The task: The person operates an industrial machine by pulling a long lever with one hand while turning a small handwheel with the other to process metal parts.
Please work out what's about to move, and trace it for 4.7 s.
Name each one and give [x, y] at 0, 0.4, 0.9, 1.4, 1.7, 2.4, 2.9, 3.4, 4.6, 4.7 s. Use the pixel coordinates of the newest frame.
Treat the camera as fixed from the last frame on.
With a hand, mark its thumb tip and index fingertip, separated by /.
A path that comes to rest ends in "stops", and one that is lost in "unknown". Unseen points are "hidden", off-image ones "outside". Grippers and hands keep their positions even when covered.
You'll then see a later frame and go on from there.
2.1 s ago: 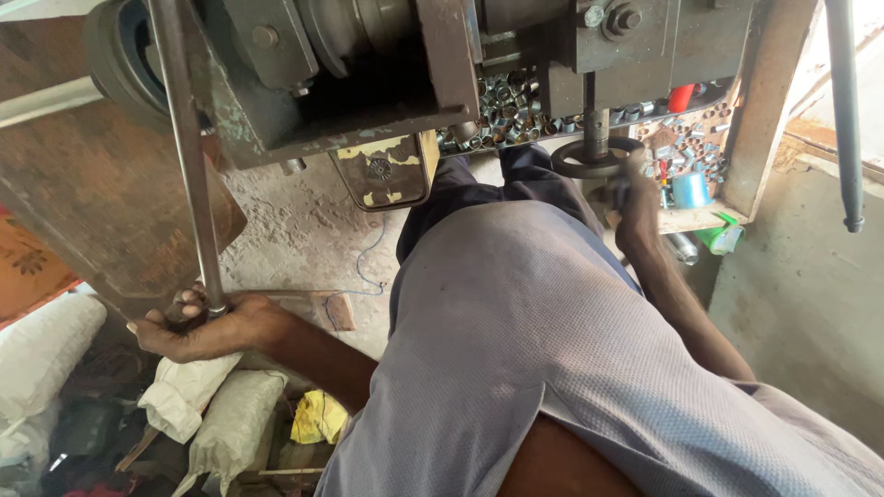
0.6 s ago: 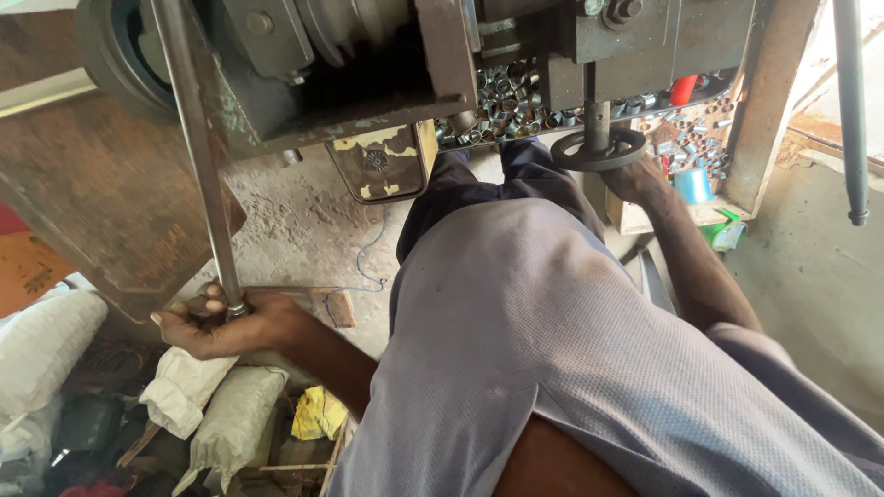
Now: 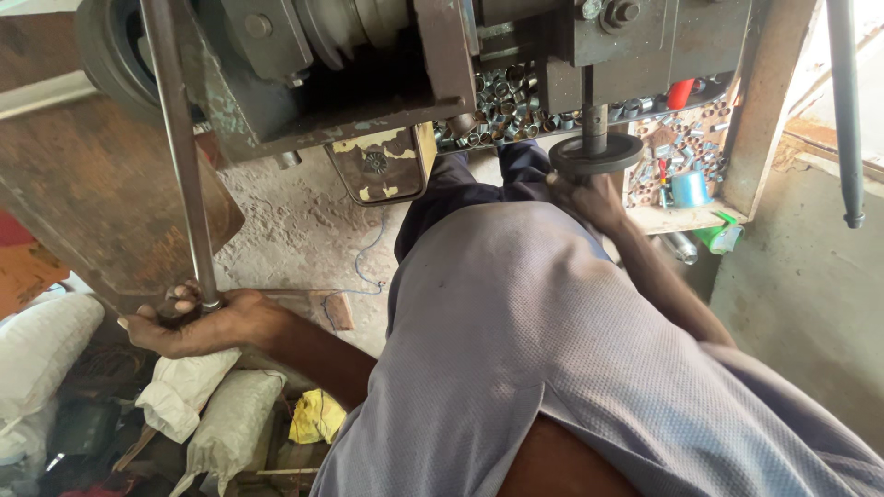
left hand: [128, 325]/[149, 313] [134, 322]/[152, 310] [137, 327]/[159, 315] [141, 327]/[157, 310] [161, 330]/[176, 314] [133, 328]/[156, 316] [134, 326]/[166, 320] [141, 331]/[158, 312] [129, 328]/[155, 314] [131, 328]/[157, 317]
right hand: [564, 169]/[564, 158] [681, 133]/[622, 141] [666, 136]/[621, 147] [620, 180]/[609, 181] [581, 159]/[567, 156] [574, 181]/[567, 184] [679, 132]/[619, 145] [556, 161]/[556, 167] [563, 168]/[559, 158] [590, 171]/[575, 176]

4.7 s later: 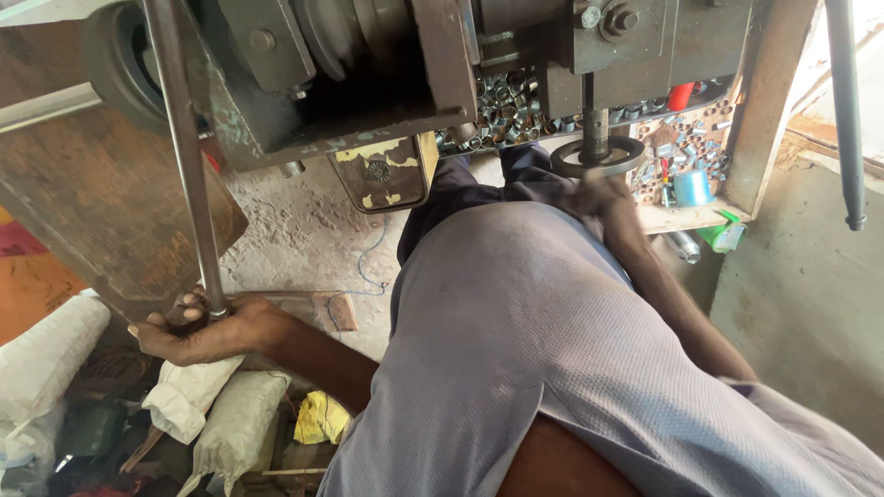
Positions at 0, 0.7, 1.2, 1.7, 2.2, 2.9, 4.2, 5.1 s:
left hand: [137, 332]/[163, 321] [140, 333]/[166, 322] [141, 326]/[166, 317] [169, 334]/[174, 314] [137, 330]/[160, 316] stops
right hand: [592, 173]/[576, 177] [679, 130]/[619, 143] [601, 159]/[595, 164] [585, 163]/[578, 158] [592, 163]/[583, 146] [680, 131]/[623, 146] [558, 186]/[553, 169] [679, 136]/[622, 152]

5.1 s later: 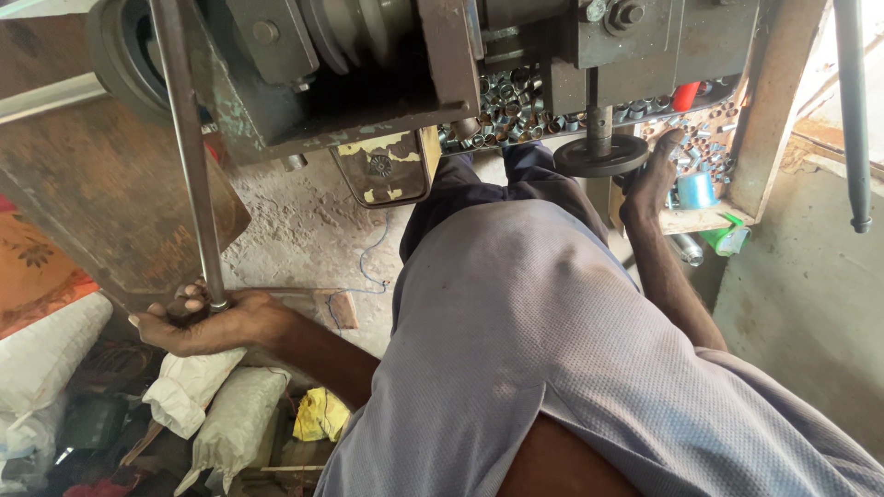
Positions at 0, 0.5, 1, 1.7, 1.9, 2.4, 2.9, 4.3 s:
right hand: [682, 135]/[624, 151] [627, 155]/[602, 182] [581, 199]/[572, 202] [616, 162]/[612, 147] [571, 185]/[567, 184] [685, 129]/[624, 141] [577, 163]/[569, 173] [593, 175]/[583, 179]

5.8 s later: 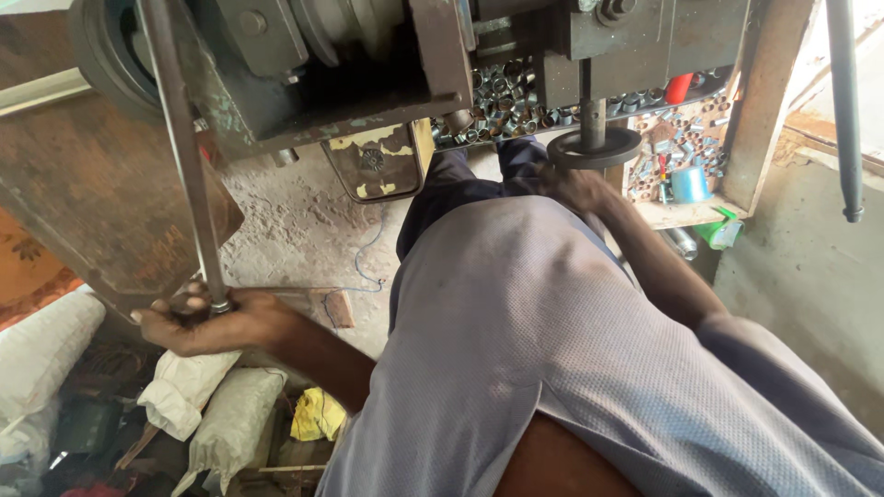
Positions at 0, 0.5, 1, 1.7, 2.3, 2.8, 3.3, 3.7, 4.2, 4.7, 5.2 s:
right hand: [556, 173]/[555, 171] [603, 179]/[590, 175] [665, 134]/[613, 143] [622, 146]/[597, 172] [551, 175]/[559, 184] [595, 181]/[584, 173] [659, 135]/[614, 140] [678, 127]/[618, 146] [551, 159]/[551, 173] [556, 161]/[557, 152] [610, 174]/[595, 172]

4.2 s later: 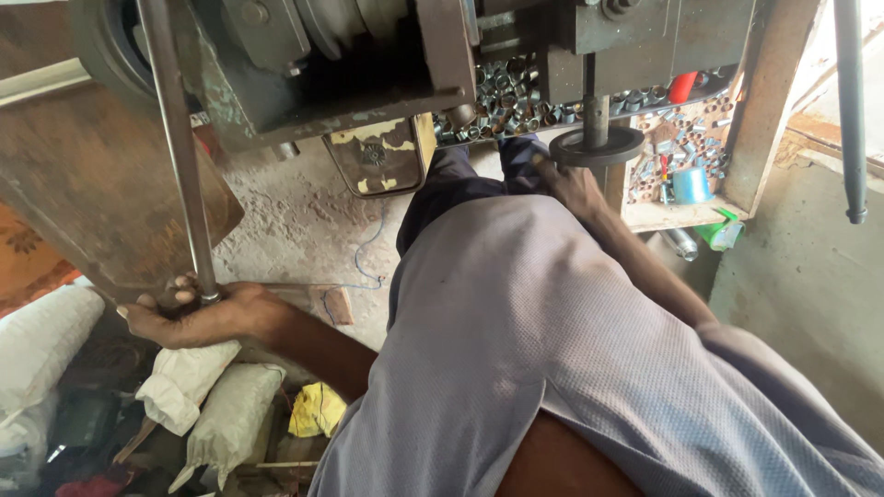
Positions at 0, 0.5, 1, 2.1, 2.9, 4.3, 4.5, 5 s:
left hand: [127, 316]/[152, 304] [141, 312]/[162, 303] [126, 313]/[155, 308] [133, 317]/[153, 304] [142, 315]/[170, 307] [132, 317]/[152, 305] [132, 315]/[152, 303] [127, 308]/[159, 303]
right hand: [552, 158]/[553, 172] [558, 160]/[559, 151] [611, 174]/[597, 171] [652, 133]/[613, 159] [573, 154]/[566, 147] [679, 122]/[620, 142] [592, 152]/[586, 154] [554, 176]/[558, 189]

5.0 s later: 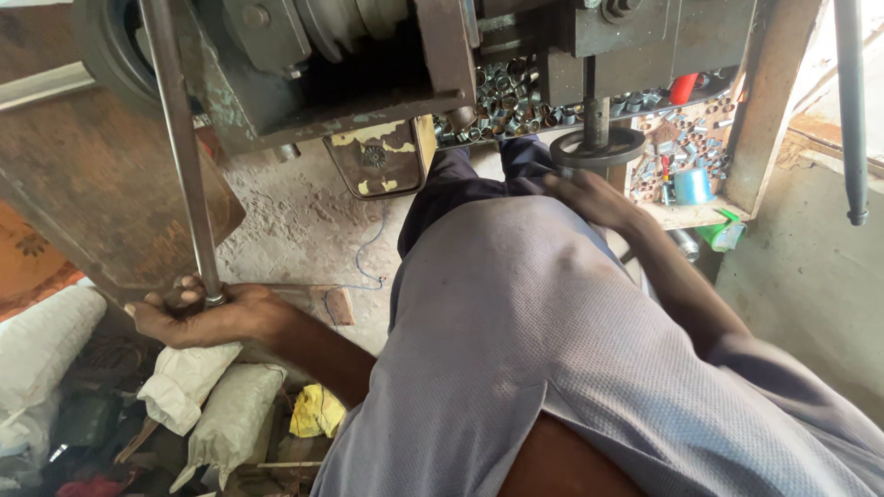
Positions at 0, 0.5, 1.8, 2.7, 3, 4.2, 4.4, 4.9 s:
left hand: [129, 311]/[161, 307] [137, 316]/[155, 303] [134, 319]/[157, 306] [133, 309]/[158, 306] [131, 312]/[155, 302] [139, 316]/[159, 302] [135, 315]/[155, 304] [154, 325]/[173, 308]
right hand: [555, 179]/[558, 192] [580, 181]/[575, 177] [625, 152]/[598, 178] [558, 160]/[559, 157] [625, 168]/[612, 155] [590, 159]/[578, 174] [584, 153]/[579, 161] [593, 157]/[574, 142]

